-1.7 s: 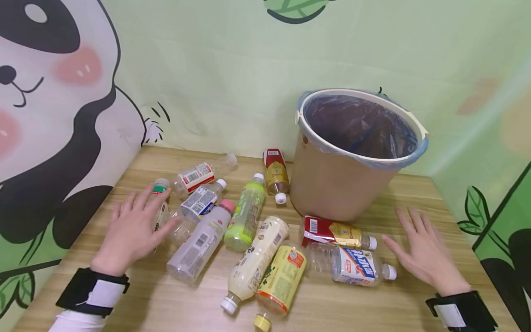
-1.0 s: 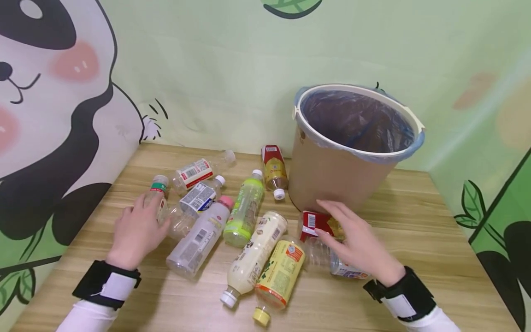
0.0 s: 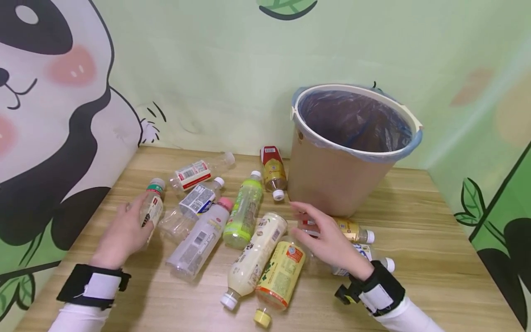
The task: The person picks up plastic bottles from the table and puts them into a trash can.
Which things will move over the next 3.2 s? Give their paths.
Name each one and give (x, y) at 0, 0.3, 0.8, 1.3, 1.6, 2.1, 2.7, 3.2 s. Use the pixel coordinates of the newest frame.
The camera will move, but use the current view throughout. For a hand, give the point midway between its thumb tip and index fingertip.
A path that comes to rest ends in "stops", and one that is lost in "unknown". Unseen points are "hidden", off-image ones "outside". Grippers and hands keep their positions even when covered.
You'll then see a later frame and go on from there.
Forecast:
clear tea bottle with white label and teal neck band: (149, 211) (150, 205) (158, 184) (236, 181) (269, 188) (279, 190) (293, 158) (348, 76)
left hand: (157, 204) (156, 193) (162, 180) (227, 180) (254, 189) (265, 198) (245, 190) (239, 190)
right hand: (286, 213) (288, 212) (283, 211) (272, 200) (273, 189) (280, 187) (295, 159) (344, 88)

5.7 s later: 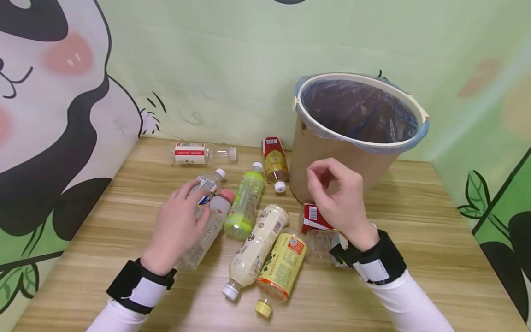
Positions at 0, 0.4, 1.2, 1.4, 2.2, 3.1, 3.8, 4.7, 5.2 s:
white bottle with pink cap: (209, 226) (209, 226) (208, 226) (208, 226) (206, 211) (250, 176) (273, 181) (284, 175) (309, 115)
left hand: (211, 196) (205, 211) (211, 226) (212, 226) (207, 210) (243, 184) (261, 189) (249, 188) (246, 189)
right hand: (303, 173) (286, 186) (278, 194) (276, 195) (278, 195) (280, 180) (283, 174) (283, 166) (307, 114)

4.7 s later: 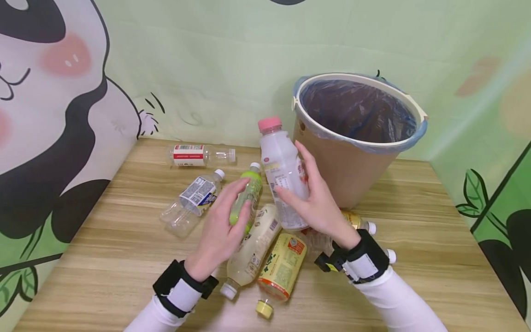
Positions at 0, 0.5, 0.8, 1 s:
white bottle with pink cap: (284, 175) (308, 115) (342, 70) (350, 68)
right hand: (282, 166) (306, 114) (333, 74) (340, 74)

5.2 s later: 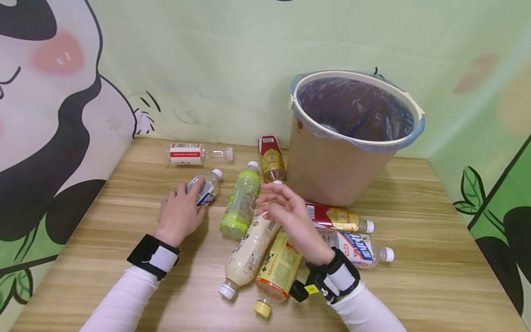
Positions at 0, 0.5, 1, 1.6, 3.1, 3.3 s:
clear bottle with blue, white and yellow label: (197, 193) (209, 189) (242, 185) (260, 187) (288, 116) (303, 93)
left hand: (207, 190) (216, 183) (239, 178) (249, 181) (237, 182) (238, 181)
right hand: (262, 194) (265, 193) (264, 186) (267, 179) (280, 122) (295, 97)

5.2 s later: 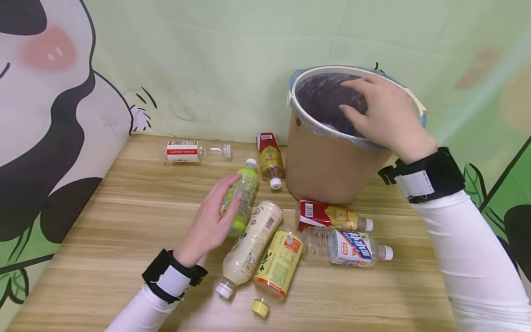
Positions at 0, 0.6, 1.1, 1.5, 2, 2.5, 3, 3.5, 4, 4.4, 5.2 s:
lime green bottle with white cap: (242, 196) (242, 196) (242, 196) (242, 195) (243, 195) (241, 192) (238, 185) (246, 179) (258, 182) (267, 183) (273, 184)
left hand: (240, 184) (245, 198) (240, 193) (242, 184) (245, 183) (242, 187) (239, 179) (242, 170) (249, 174) (253, 177) (248, 183)
right hand: (332, 103) (291, 149) (272, 179) (272, 184) (271, 186) (272, 187) (274, 186) (270, 185) (270, 178) (274, 175) (272, 182)

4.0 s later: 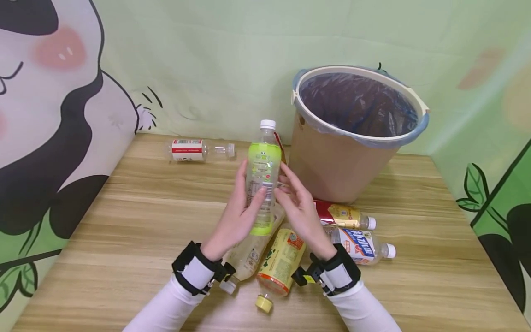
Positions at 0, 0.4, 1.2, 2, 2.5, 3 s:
lime green bottle with white cap: (263, 179) (272, 180) (278, 182) (279, 175) (280, 147) (318, 72)
left hand: (254, 171) (257, 175) (252, 180) (243, 181) stops
right hand: (274, 176) (278, 173) (276, 180) (279, 179) (283, 152) (318, 87)

